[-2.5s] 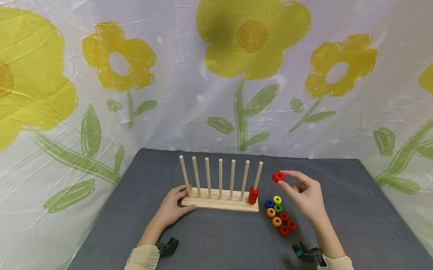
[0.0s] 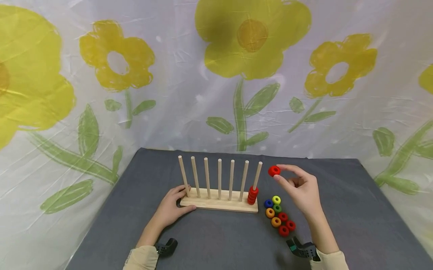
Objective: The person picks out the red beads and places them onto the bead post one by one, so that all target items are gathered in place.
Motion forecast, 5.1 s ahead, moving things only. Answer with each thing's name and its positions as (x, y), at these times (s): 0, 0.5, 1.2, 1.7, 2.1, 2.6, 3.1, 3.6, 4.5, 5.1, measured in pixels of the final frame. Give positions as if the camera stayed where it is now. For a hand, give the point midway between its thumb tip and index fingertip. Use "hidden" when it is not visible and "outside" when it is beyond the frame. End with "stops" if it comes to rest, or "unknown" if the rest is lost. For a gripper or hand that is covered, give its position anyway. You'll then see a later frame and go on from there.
red ring bead: (274, 171) (274, 170) (273, 169) (272, 168) (269, 166) (267, 164) (264, 162) (262, 162) (260, 165) (260, 165)
right hand: (270, 172) (269, 171) (269, 170) (267, 169) (265, 167) (263, 165) (260, 163) (257, 163) stops

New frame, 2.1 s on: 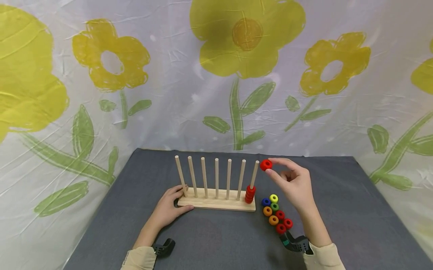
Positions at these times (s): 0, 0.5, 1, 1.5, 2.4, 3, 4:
red ring bead: (266, 165) (264, 163) (261, 160) (259, 161) (257, 163) (257, 164) (252, 185)
right hand: (262, 165) (260, 164) (257, 162) (254, 161) (252, 164) stops

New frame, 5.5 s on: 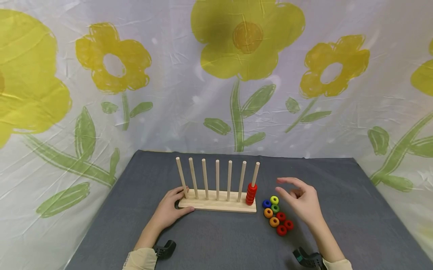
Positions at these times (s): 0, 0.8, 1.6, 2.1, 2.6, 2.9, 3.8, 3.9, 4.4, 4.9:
red ring bead: (289, 224) (289, 224) (289, 224) (289, 224) (289, 224) (289, 224) (288, 223) (288, 223) (290, 221) (292, 215)
right hand: (270, 184) (279, 200) (277, 211) (281, 216) (281, 222) (281, 223) (281, 223) (281, 222) (282, 220) (286, 214)

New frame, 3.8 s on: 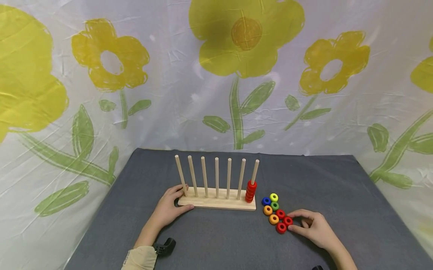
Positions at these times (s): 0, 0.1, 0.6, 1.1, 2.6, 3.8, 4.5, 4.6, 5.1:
red ring bead: (288, 221) (288, 221) (289, 219) (292, 213) (286, 208) (283, 199) (281, 195) (280, 194) (276, 194)
right hand: (280, 220) (280, 220) (282, 217) (286, 212) (281, 207) (277, 198) (275, 196) (274, 195) (269, 193)

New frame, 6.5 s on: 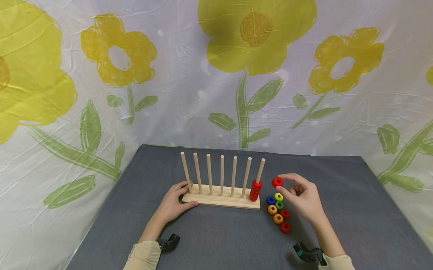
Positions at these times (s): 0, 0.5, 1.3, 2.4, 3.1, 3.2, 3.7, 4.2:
red ring bead: (277, 182) (280, 179) (278, 175) (276, 172) (275, 170) (275, 170) (274, 168) (274, 164)
right hand: (272, 182) (273, 178) (272, 175) (270, 172) (269, 169) (269, 169) (268, 167) (268, 165)

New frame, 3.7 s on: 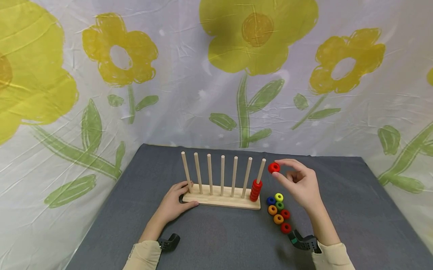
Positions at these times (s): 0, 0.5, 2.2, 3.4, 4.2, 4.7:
red ring bead: (274, 168) (274, 164) (264, 160) (263, 163) (258, 180) (258, 180)
right hand: (268, 168) (269, 165) (258, 160) (258, 162) (258, 163) (261, 171)

